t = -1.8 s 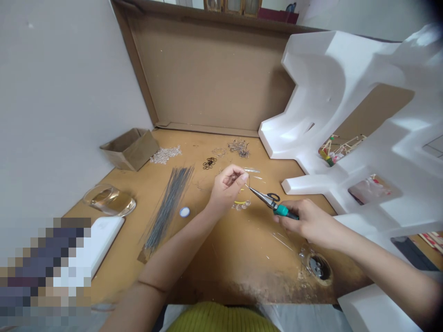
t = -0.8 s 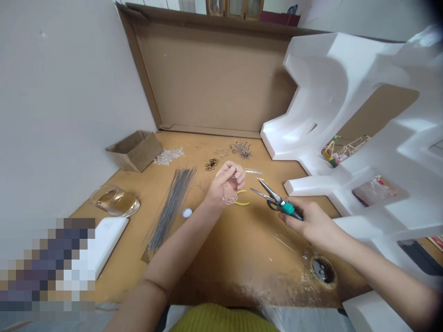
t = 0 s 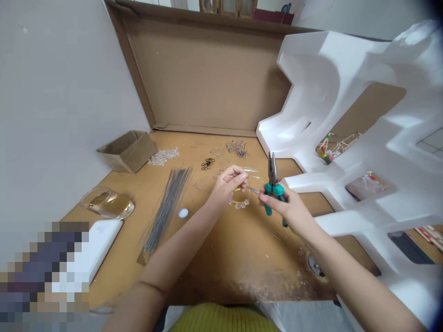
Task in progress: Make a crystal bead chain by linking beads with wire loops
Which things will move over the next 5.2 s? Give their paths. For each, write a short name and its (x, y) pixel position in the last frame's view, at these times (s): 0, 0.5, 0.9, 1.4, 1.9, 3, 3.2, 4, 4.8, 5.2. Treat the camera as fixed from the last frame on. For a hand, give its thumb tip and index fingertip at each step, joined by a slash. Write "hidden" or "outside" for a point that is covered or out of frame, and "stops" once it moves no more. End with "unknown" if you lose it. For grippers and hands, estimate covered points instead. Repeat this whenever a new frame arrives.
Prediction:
green-handled needle-nose pliers: (273, 186) (279, 186) (280, 187) (281, 189) (287, 195) (250, 208) (250, 209) (251, 216) (250, 211) (250, 219)
crystal bead chain: (242, 200) (254, 201) (254, 204) (253, 206) (257, 197) (233, 225) (231, 226) (232, 226) (227, 225) (218, 223)
left hand: (246, 175)/(244, 178) (253, 183)/(250, 182) (253, 183)/(250, 186) (252, 182)/(248, 187) (251, 186)/(255, 189) (230, 208)/(230, 211) (230, 209)/(230, 211) (232, 216)/(232, 214) (231, 212)/(229, 214) (224, 206)/(223, 208)
right hand: (260, 195)/(262, 193) (263, 193)/(264, 188) (263, 193)/(264, 188) (262, 193)/(264, 188) (265, 197)/(269, 192) (239, 217)/(240, 211) (239, 218)/(240, 212) (236, 223)/(239, 218) (241, 219)/(240, 215) (245, 227)/(242, 221)

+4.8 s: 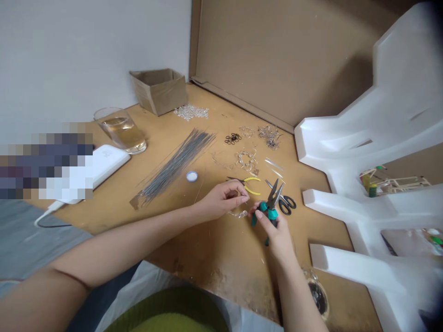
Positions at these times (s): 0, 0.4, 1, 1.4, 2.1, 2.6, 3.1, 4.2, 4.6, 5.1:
green-handled needle-nose pliers: (269, 207) (261, 216) (255, 221) (254, 222) (254, 221) (253, 221) (256, 212) stops
crystal bead chain: (239, 211) (229, 204) (224, 208) (224, 209) (223, 208) (223, 207) (231, 212) (242, 214) (243, 215) (249, 212)
left hand: (252, 199)/(246, 200) (244, 188)/(240, 190) (240, 190)/(237, 191) (241, 191)/(237, 193) (241, 191)/(238, 192) (241, 188)/(237, 188) (243, 186)/(239, 189) (248, 194)/(248, 198) (248, 201)/(250, 202) (246, 207)/(248, 208)
right hand: (256, 211)/(255, 206) (253, 222)/(252, 214) (251, 232)/(251, 233) (250, 231)/(248, 232) (249, 230)/(249, 232) (244, 227)/(249, 231) (251, 215)/(258, 206) (254, 209)/(247, 210) (255, 208)/(249, 209) (254, 207)/(254, 205)

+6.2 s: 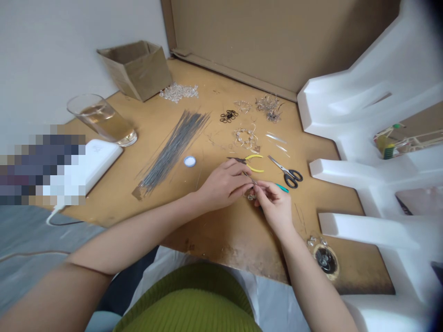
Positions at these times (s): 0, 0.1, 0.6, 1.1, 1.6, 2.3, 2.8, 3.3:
green-handled needle-nose pliers: (263, 189) (263, 189) (263, 189) (258, 190) (258, 192) hidden hidden (283, 196)
crystal bead chain: (251, 194) (250, 194) (249, 192) (243, 193) (243, 206) (237, 201) stops
left hand: (250, 186)/(251, 186) (250, 184)/(251, 186) (249, 180)/(250, 186) (247, 178)/(248, 186) (248, 183)/(247, 193) (245, 178)/(241, 189) (244, 179)/(239, 190) (242, 176)/(237, 186)
right hand: (255, 188)/(252, 185) (254, 188)/(252, 185) (252, 188)/(250, 185) (261, 208)/(268, 185) (261, 206)/(264, 184) unknown

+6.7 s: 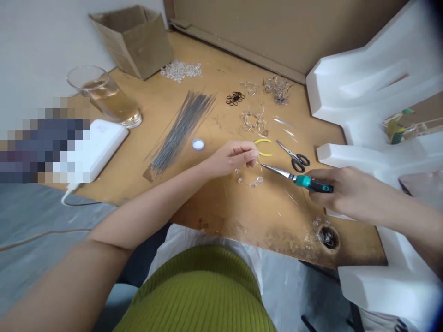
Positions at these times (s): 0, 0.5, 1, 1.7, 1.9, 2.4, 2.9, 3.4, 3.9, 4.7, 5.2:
green-handled needle-nose pliers: hidden hidden hidden (291, 178) (276, 183) (271, 179) stops
crystal bead chain: (251, 180) (249, 179) (249, 179) (251, 167) (255, 168) (260, 174) (262, 164) (269, 166) (267, 168) (266, 169) (266, 173)
left hand: (264, 153)/(254, 166) (263, 152)/(252, 165) (262, 151)/(252, 165) (257, 144)/(252, 157) (255, 143)/(255, 157) (257, 145)/(254, 159) (262, 153)/(266, 158) (262, 165)/(269, 161) (261, 161)/(267, 158) (261, 162)/(267, 161) (261, 167)/(266, 165)

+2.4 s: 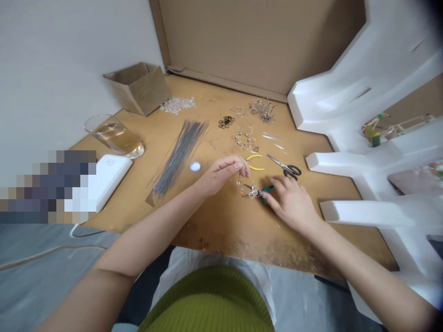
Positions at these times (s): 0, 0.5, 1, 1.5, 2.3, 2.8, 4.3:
crystal bead chain: (248, 189) (252, 179) (259, 180) (257, 182) (257, 183) (257, 187) (248, 188)
left hand: (242, 165)/(243, 176) (249, 170)/(254, 173) (252, 180)/(259, 176) (251, 176)/(256, 173) (251, 178)/(256, 175) (252, 182)/(256, 179) (249, 168)/(249, 172)
right hand: (266, 192)/(268, 181) (258, 176)/(256, 175) (264, 177)/(264, 177) (263, 178)/(261, 178) (262, 178)/(259, 172) (262, 179)/(258, 176) (255, 184)/(252, 184)

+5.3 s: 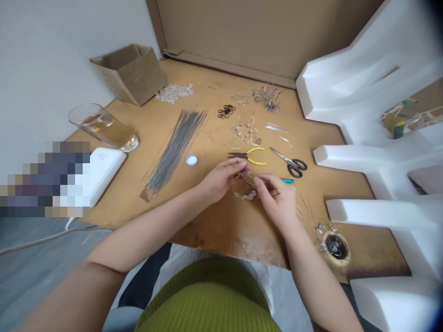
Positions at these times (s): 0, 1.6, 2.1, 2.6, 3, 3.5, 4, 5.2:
green-handled needle-nose pliers: (263, 188) (278, 202) (277, 202) (277, 202) (278, 200) (282, 207) (283, 202) (263, 198)
crystal bead chain: (245, 191) (235, 195) (235, 195) (236, 194) (238, 194) (238, 196) (239, 198) (246, 191)
right hand: (257, 181)/(254, 181) (295, 218)/(292, 218) unknown

